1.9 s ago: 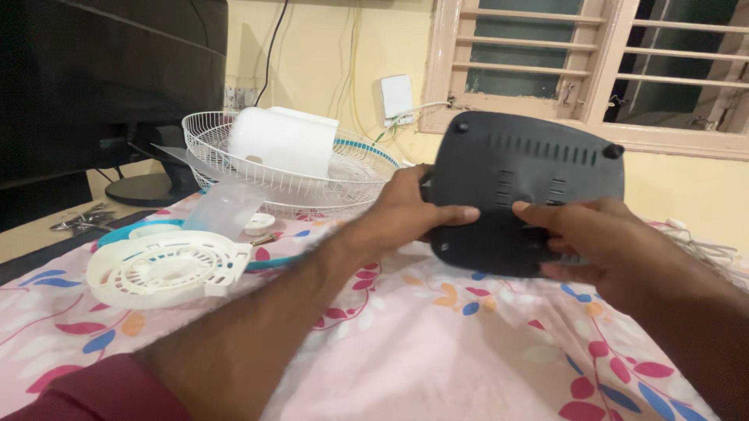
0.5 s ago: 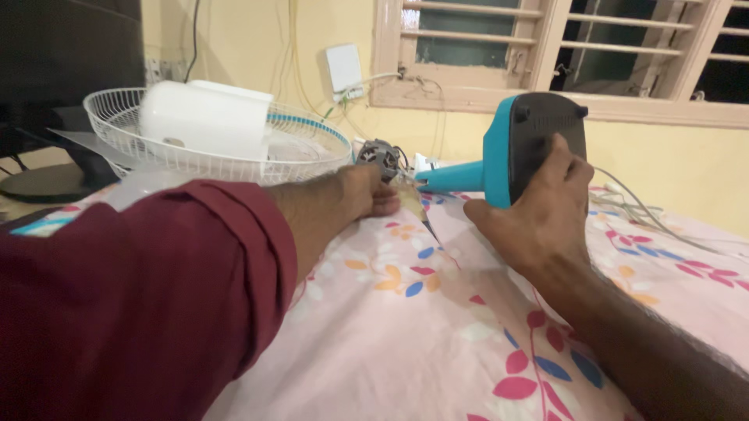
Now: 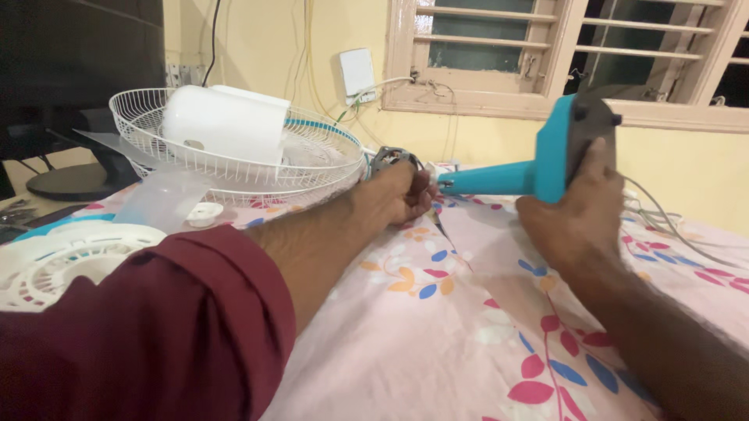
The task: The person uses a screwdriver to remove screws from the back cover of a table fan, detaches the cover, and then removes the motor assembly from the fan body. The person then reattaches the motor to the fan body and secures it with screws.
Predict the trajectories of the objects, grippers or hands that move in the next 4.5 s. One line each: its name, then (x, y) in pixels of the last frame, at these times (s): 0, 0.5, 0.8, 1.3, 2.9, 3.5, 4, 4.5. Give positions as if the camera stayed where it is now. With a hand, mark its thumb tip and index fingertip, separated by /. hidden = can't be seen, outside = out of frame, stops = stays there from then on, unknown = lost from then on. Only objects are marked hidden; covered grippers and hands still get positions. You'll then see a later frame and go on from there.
teal fan base and stand: (552, 158) (617, 170) (619, 176) (627, 180) (604, 169) (603, 168) (613, 166) (606, 162)
metal fan motor with white bracket: (393, 163) (393, 163) (393, 163) (416, 189) (370, 222) (369, 220) (405, 205) (401, 203)
yellow-handled screwdriver: (432, 215) (400, 226) (367, 236) (278, 265) stops
left hand: (417, 175)/(423, 177) (443, 179)/(451, 181) (440, 198)/(423, 205) (398, 226)/(390, 168) (375, 264)/(388, 194) (375, 255)/(384, 189) (414, 241)/(407, 174) (413, 241)/(409, 178)
right hand: (528, 204)/(603, 144) (605, 214)/(643, 170) (613, 214)/(637, 185) (621, 222)/(657, 174) (627, 176)/(657, 187) (521, 158)/(507, 180) (554, 140)/(528, 162) (552, 139)/(526, 161)

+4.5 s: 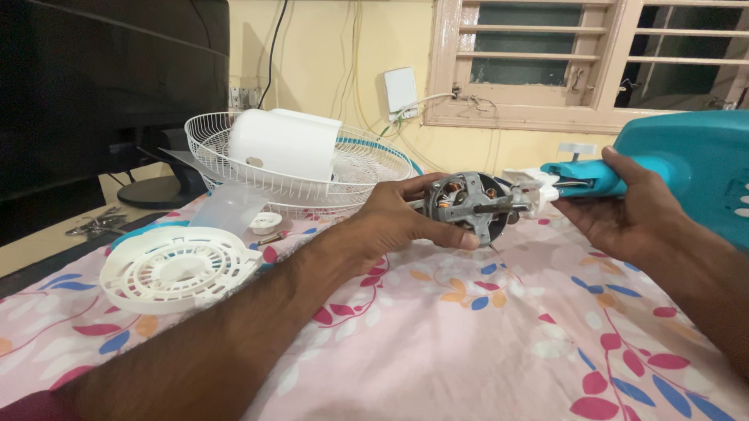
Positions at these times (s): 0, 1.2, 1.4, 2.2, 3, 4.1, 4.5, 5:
teal fan base and stand: (669, 175) (639, 157) (624, 163) (623, 164) (628, 158) (631, 170) (624, 167) (647, 145)
metal fan motor with white bracket: (468, 208) (410, 196) (403, 217) (416, 228) (419, 244) (419, 237) (419, 237) (437, 217)
left hand: (464, 250)/(458, 190) (405, 237)/(395, 174) (400, 262)/(389, 193) (426, 280)/(412, 206) (481, 215)/(466, 207) (439, 165)/(416, 163) (401, 274)/(404, 213) (427, 267)/(417, 175)
right hand: (608, 151)/(579, 174) (548, 139)/(520, 157) (528, 149)/(505, 164) (535, 157)/(513, 173) (540, 154)/(515, 169) (529, 167)/(519, 187) (526, 164)/(517, 186) (562, 140)/(551, 156)

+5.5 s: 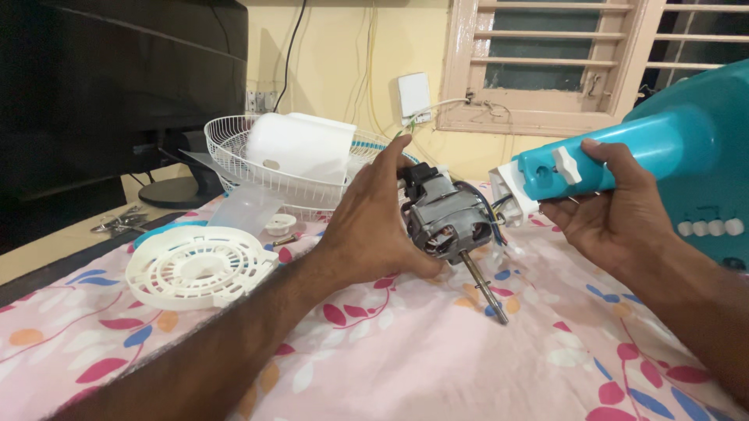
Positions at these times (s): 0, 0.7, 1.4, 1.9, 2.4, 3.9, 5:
teal fan base and stand: (679, 146) (660, 148) (657, 178) (656, 171) (664, 149) (639, 176) (686, 156)
metal fan motor with white bracket: (449, 218) (449, 229) (455, 237) (454, 255) (458, 258) (467, 240) (467, 240)
long metal bolt: (283, 241) (283, 241) hidden hidden hidden hidden (517, 167)
left hand: (440, 271)/(400, 137) (443, 276)/(414, 170) (439, 245)/(433, 193) (527, 262)/(492, 218) (523, 245)/(485, 196) (303, 190)/(305, 188) (507, 155)/(511, 143)
right hand: (585, 149)/(579, 162) (570, 151)/(563, 170) (558, 169)/(558, 195) (558, 163)/(554, 182) (565, 145)/(555, 163) (542, 164)/(518, 204) (549, 153)/(527, 144)

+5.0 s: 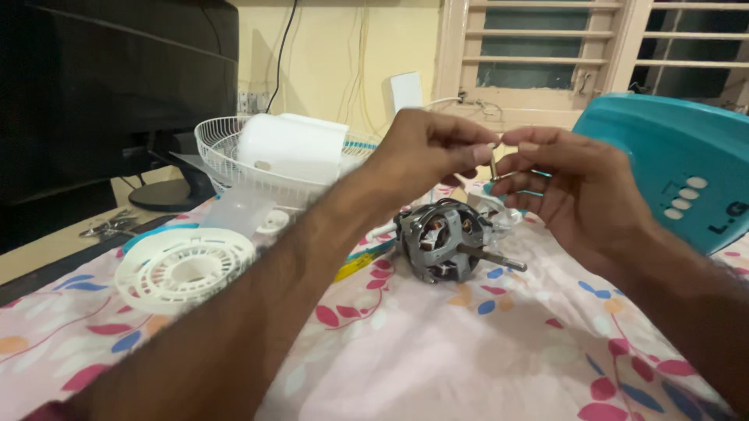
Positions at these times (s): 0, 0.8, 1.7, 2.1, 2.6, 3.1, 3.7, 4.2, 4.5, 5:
long metal bolt: (493, 165) (496, 168) (474, 174) (477, 176) (478, 175) (474, 176) (468, 179) (490, 167) (538, 164) (518, 181)
left hand: (491, 153)/(495, 142) (488, 165)/(469, 168) (461, 168)/(450, 168) (458, 174)/(446, 177) (460, 178)/(449, 176) (461, 175)/(448, 181) (457, 175)/(441, 182) (457, 169)/(435, 189) (468, 187)/(448, 189) (470, 190)/(452, 192)
right hand: (531, 151)/(510, 143) (523, 172)/(508, 167) (496, 187)/(487, 167) (491, 192)/(480, 174) (491, 192)/(486, 172) (495, 179)/(489, 167) (485, 184)/(475, 173) (510, 177)/(511, 161) (557, 160)/(558, 153) (526, 168)/(535, 153)

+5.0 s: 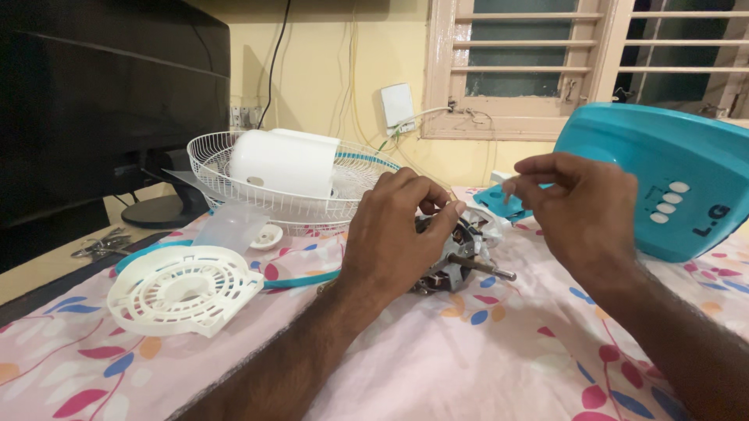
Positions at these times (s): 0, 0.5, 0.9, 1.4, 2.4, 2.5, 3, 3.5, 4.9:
teal fan base and stand: (646, 170) (646, 170) (646, 170) (646, 170) (624, 171) (622, 171) (620, 173) (619, 178) (627, 177)
metal fan motor with white bracket: (453, 255) (453, 255) (453, 255) (453, 255) (431, 255) stops
left hand: (460, 208)/(443, 211) (456, 208)/(444, 210) (467, 189)/(456, 191) (479, 201)/(469, 210) (480, 197)/(471, 206) (479, 197)/(469, 206) (478, 199)/(465, 204) (475, 202)/(465, 202) (473, 198)/(466, 194)
right hand: (514, 184)/(522, 169) (567, 198)/(568, 190) (518, 234)/(511, 236) (508, 239)/(496, 234) (488, 232)/(474, 231) (496, 233)/(483, 228) (499, 227)/(484, 215) (508, 204)/(495, 212) (497, 256)/(503, 258)

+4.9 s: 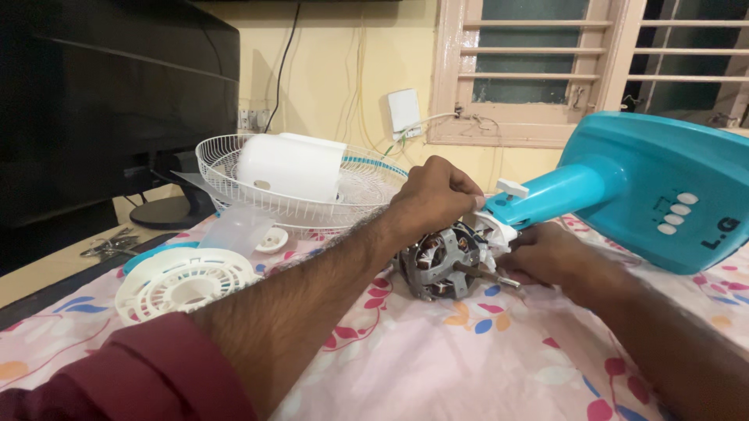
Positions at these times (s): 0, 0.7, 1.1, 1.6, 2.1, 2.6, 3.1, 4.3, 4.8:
teal fan base and stand: (634, 185) (634, 185) (634, 185) (634, 185) (634, 185) (646, 191) (646, 196) (642, 194) (657, 159)
long metal bolt: hidden (528, 247) (546, 213) (530, 242) (533, 243) (537, 245) (529, 243) (525, 240) hidden
left hand: (481, 202)/(474, 199) (465, 199)/(463, 200) (455, 209)/(454, 209) (473, 208)/(465, 210) (481, 211)/(478, 218) (491, 208)/(474, 222) (485, 213)/(477, 217) (504, 177)/(498, 227) (501, 196)/(489, 217)
right hand: (504, 262)/(510, 263) (538, 248)/(546, 261) (571, 205)/(560, 215) (546, 244)/(535, 245) (534, 235)/(525, 237) (540, 237)/(531, 239) (533, 224)/(526, 224) (530, 223)/(523, 230) (567, 174)/(558, 179)

